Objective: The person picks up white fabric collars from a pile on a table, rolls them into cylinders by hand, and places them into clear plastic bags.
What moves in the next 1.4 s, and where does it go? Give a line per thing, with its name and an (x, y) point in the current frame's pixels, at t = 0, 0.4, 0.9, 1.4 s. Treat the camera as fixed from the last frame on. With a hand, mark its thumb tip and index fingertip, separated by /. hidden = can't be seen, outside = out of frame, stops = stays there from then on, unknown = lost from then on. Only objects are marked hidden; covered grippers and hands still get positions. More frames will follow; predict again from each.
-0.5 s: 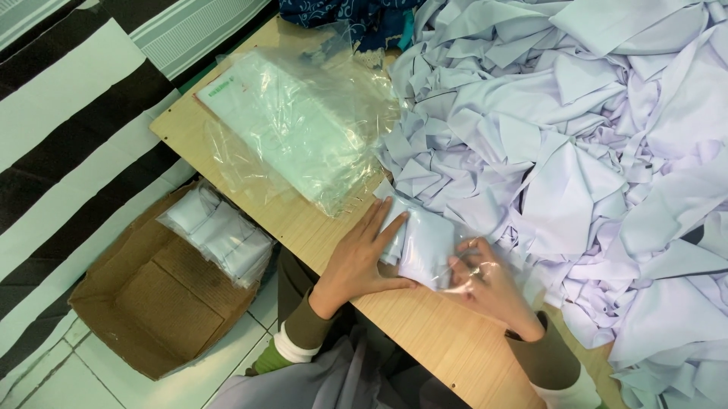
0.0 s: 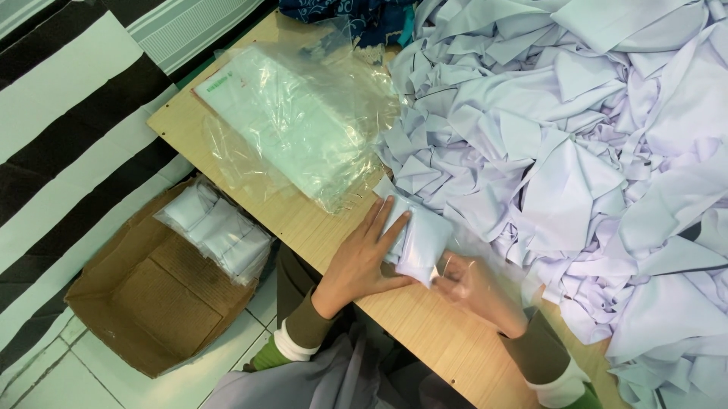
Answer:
left hand: (418, 286)/(410, 214) (416, 286)/(416, 219) (398, 275)/(424, 258) (411, 281)/(421, 248)
right hand: (429, 282)/(426, 257) (419, 277)/(435, 276) (427, 285)/(428, 272) (434, 282)/(411, 260)

